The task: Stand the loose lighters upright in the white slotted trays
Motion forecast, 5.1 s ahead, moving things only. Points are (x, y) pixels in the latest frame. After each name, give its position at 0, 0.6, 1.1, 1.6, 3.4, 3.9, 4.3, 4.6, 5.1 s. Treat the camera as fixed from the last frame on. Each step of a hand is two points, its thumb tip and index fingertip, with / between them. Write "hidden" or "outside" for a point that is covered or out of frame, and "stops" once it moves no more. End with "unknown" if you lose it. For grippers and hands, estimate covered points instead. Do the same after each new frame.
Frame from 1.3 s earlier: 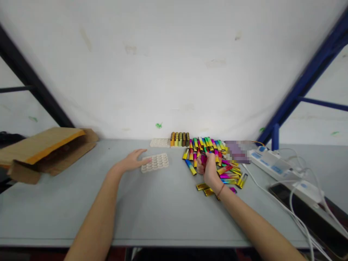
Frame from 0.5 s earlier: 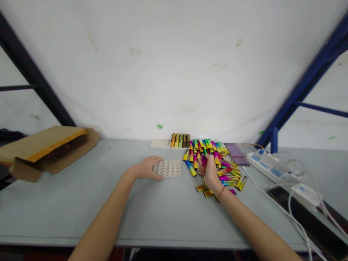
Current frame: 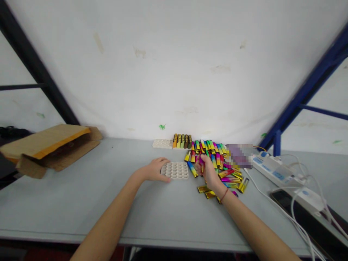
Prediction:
magenta and gold lighter: (201, 161) (166, 158) stops
green and gold lighter: (204, 189) (204, 189) (204, 189) (204, 189) (212, 156) (212, 156) (214, 157) (205, 155) (172, 160)
right hand: (200, 155)/(200, 164) (165, 159)/(171, 161) (165, 161)/(168, 163) (201, 180)/(200, 183) (214, 148)/(213, 161) (214, 149)/(213, 161) (216, 147)/(215, 161) (205, 148)/(205, 155) (173, 160)/(173, 158)

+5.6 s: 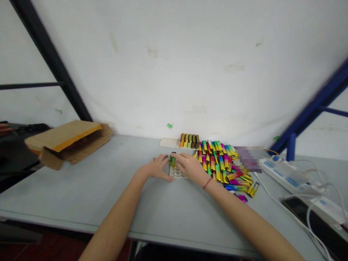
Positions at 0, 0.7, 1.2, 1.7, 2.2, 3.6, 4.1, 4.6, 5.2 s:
silver and gold lighter: hidden (218, 187) (212, 147) (212, 155) (214, 158) (217, 159) (193, 155) (176, 160) (173, 161)
left hand: (172, 182)/(171, 159) (172, 180)/(172, 159) (172, 180)/(172, 159) (168, 176)/(168, 156) (170, 174)/(172, 156) (172, 174)/(172, 157) stops
right hand: (178, 161)/(172, 154) (215, 188)/(212, 185) (214, 153)/(216, 150) (211, 152)/(210, 156) (215, 147)/(212, 162) (218, 151)/(219, 161) (190, 158)/(188, 156) (176, 161)/(173, 156) (202, 164)/(203, 167)

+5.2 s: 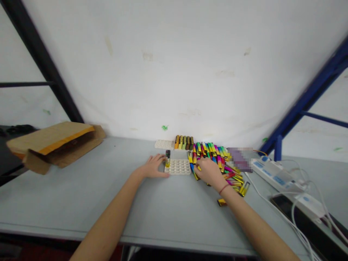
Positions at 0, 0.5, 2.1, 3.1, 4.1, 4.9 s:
blue and gold lighter: (194, 171) (196, 165) hidden (217, 159) (173, 166) (172, 165)
magenta and gold lighter: (224, 202) (224, 202) (224, 202) (224, 202) (224, 202) (232, 201)

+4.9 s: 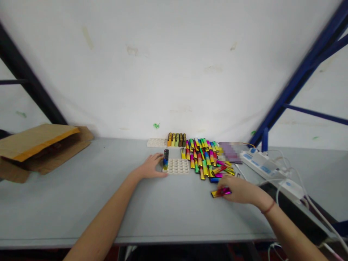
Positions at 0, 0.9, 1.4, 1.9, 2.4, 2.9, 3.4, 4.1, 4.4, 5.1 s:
magenta and gold lighter: (221, 192) (206, 149) (207, 152) (209, 155) (210, 155) (208, 156) (190, 160) (166, 166) stops
right hand: (225, 192)/(219, 193) (203, 153)/(203, 153) (205, 145)/(205, 153) (212, 145)/(209, 156) stops

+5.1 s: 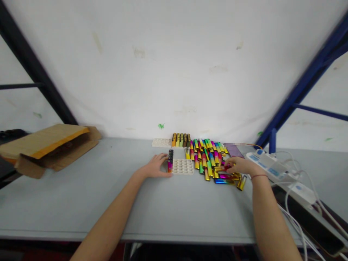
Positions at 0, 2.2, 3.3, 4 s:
red and gold lighter: (225, 167) (210, 152) (190, 150) (176, 155)
right hand: (228, 172)/(226, 169) (208, 148)/(211, 158) (190, 148)/(190, 152) (179, 158)/(175, 152)

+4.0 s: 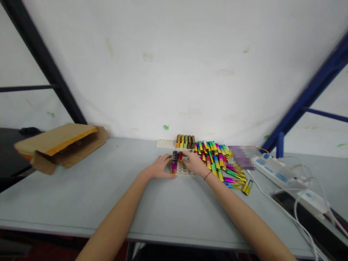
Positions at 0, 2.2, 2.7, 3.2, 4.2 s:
gold lighter: hidden (212, 157) (212, 158) (201, 157) (180, 161)
right hand: (183, 159)/(179, 153) (214, 149)/(215, 159) (215, 148)/(215, 159) (200, 152)/(200, 157) (186, 163)/(179, 154)

